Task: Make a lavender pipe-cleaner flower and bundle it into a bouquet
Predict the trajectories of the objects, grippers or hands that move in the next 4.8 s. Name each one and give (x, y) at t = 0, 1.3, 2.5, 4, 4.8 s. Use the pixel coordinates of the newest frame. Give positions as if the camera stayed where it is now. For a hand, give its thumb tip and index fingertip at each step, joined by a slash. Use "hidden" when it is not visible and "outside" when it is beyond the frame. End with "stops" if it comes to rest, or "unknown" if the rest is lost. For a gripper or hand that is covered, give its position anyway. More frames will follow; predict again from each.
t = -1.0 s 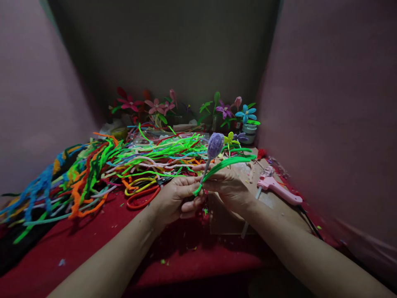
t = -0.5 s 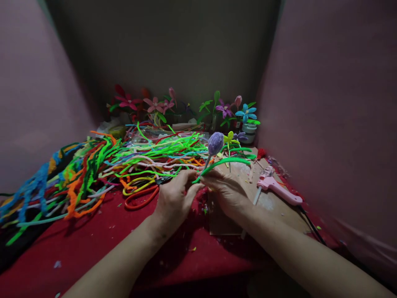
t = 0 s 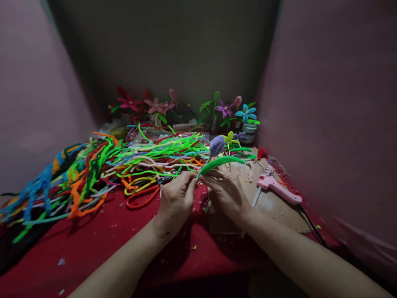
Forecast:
left hand: (195, 180)/(200, 181) (203, 181)/(200, 189) (203, 179)/(199, 185) (199, 179)/(198, 190) (199, 181)/(203, 182)

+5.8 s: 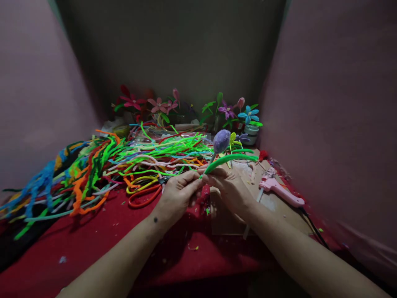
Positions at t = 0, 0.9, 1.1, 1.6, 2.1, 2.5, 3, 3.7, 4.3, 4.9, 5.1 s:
lavender pipe-cleaner flower with green leaf: (214, 160) (217, 166) (215, 160) (214, 155) (215, 158) (207, 154) (208, 154) (204, 153) (207, 152) (209, 154) (210, 154)
left hand: (205, 180)/(201, 191) (209, 185)/(213, 189) (206, 184)/(208, 183) (207, 178)/(205, 184) (203, 182)/(207, 180) (204, 175)/(202, 182) (201, 177)/(204, 181) (201, 175)/(202, 179) (201, 174)/(201, 180) (201, 176)/(200, 186) (202, 177)/(205, 175)
right hand: (205, 177)/(201, 170) (208, 183)/(208, 178) (207, 175)/(206, 174) (206, 178)/(202, 173) (206, 176)/(205, 174) (201, 175)/(198, 172) (200, 171)/(198, 168) (199, 173)/(194, 171) (200, 174)/(193, 170) (201, 174)/(194, 174) (202, 175)/(196, 170)

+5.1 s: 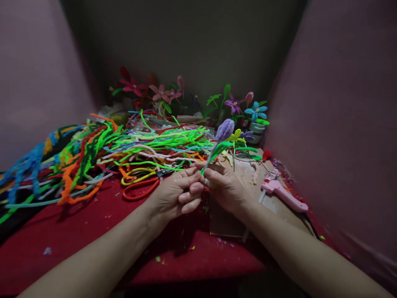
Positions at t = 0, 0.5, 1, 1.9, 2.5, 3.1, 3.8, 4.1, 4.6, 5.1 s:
lavender pipe-cleaner flower with green leaf: (215, 149) (216, 152) (217, 152) (216, 149) (222, 148) (217, 148) (222, 154) (222, 154) (215, 152) (206, 160)
left hand: (205, 173)/(208, 172) (205, 175)/(201, 188) (203, 180)/(205, 182) (203, 178)/(206, 187) (203, 176)/(207, 174) (204, 172)/(200, 181) (200, 179)/(203, 175) (199, 178)/(203, 172) (202, 175)/(202, 180) (204, 177)/(202, 175)
right hand: (205, 172)/(199, 166) (203, 171)/(197, 169) (204, 170)/(201, 170) (202, 171)/(193, 173) (205, 171)/(203, 167) (202, 171)/(195, 175) (204, 170)/(199, 170) (204, 170)/(198, 172) (202, 172)/(193, 176) (197, 180)/(191, 190)

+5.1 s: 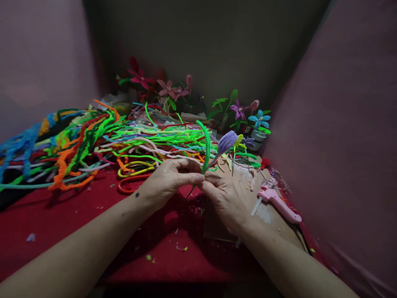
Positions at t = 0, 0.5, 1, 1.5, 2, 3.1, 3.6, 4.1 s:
lavender pipe-cleaner flower with green leaf: (209, 161) (201, 157) (201, 157) (199, 162) (193, 163) (194, 161) (191, 161) (199, 161)
left hand: (205, 177)/(203, 175) (203, 176)/(199, 186) (201, 178)/(195, 181) (203, 174)/(193, 189) (202, 175)/(188, 190) (202, 176)/(199, 188) (199, 173)/(191, 192) (205, 178)/(192, 186)
right hand: (198, 179)/(190, 188) (192, 185)/(183, 192) (192, 181)/(183, 186) (195, 184)/(184, 193) (194, 185)/(181, 195) (192, 189)/(182, 195) (193, 189)/(176, 200) (196, 185)/(183, 194)

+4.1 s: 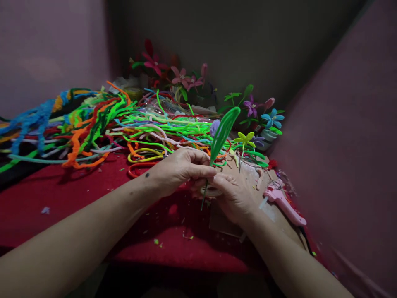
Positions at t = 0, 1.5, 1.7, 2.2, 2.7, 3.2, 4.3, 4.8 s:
lavender pipe-cleaner flower with green leaf: (214, 154) (208, 147) (211, 148) (207, 153) (205, 152) (204, 157) (208, 171) (209, 174)
red and yellow handled scissors: (146, 162) (146, 162) (146, 162) (146, 162) (146, 162) (146, 162) (158, 165) (137, 186)
left hand: (219, 171)/(205, 178) (213, 171)/(209, 172) (216, 169)/(213, 164) (214, 171)/(215, 171) (217, 164)/(209, 168) (213, 171)/(206, 178) (150, 163)/(148, 168) (126, 197)/(110, 207)
right hand: (208, 177)/(195, 185) (204, 180)/(195, 185) (205, 178)/(196, 185) (206, 185)/(193, 192) (204, 180)/(202, 190) (205, 187)/(200, 194) (207, 186)/(206, 192) (208, 186)/(205, 193)

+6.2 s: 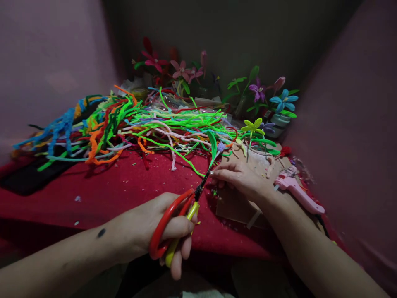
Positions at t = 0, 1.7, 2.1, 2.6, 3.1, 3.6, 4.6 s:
lavender pipe-cleaner flower with green leaf: (213, 160) (210, 164) (212, 162) (215, 150) (219, 147) (200, 145) (238, 146)
red and yellow handled scissors: (188, 207) (168, 154) (151, 163) stops
small tape roll with white perforated core: hidden (228, 173) (229, 175) (226, 173) (226, 173) (238, 162) (231, 172)
left hand: (197, 229)/(189, 255) (170, 167)/(168, 169) (192, 171)/(187, 176) (198, 169)/(196, 177) (205, 177)/(207, 182) (186, 169)/(185, 177) (207, 171)/(208, 173)
right hand: (213, 174)/(210, 181) (220, 163)/(215, 167) (221, 165)/(215, 170) (220, 161)/(214, 163) (220, 163)/(210, 167) (238, 148)/(233, 149) (226, 161)/(216, 165)

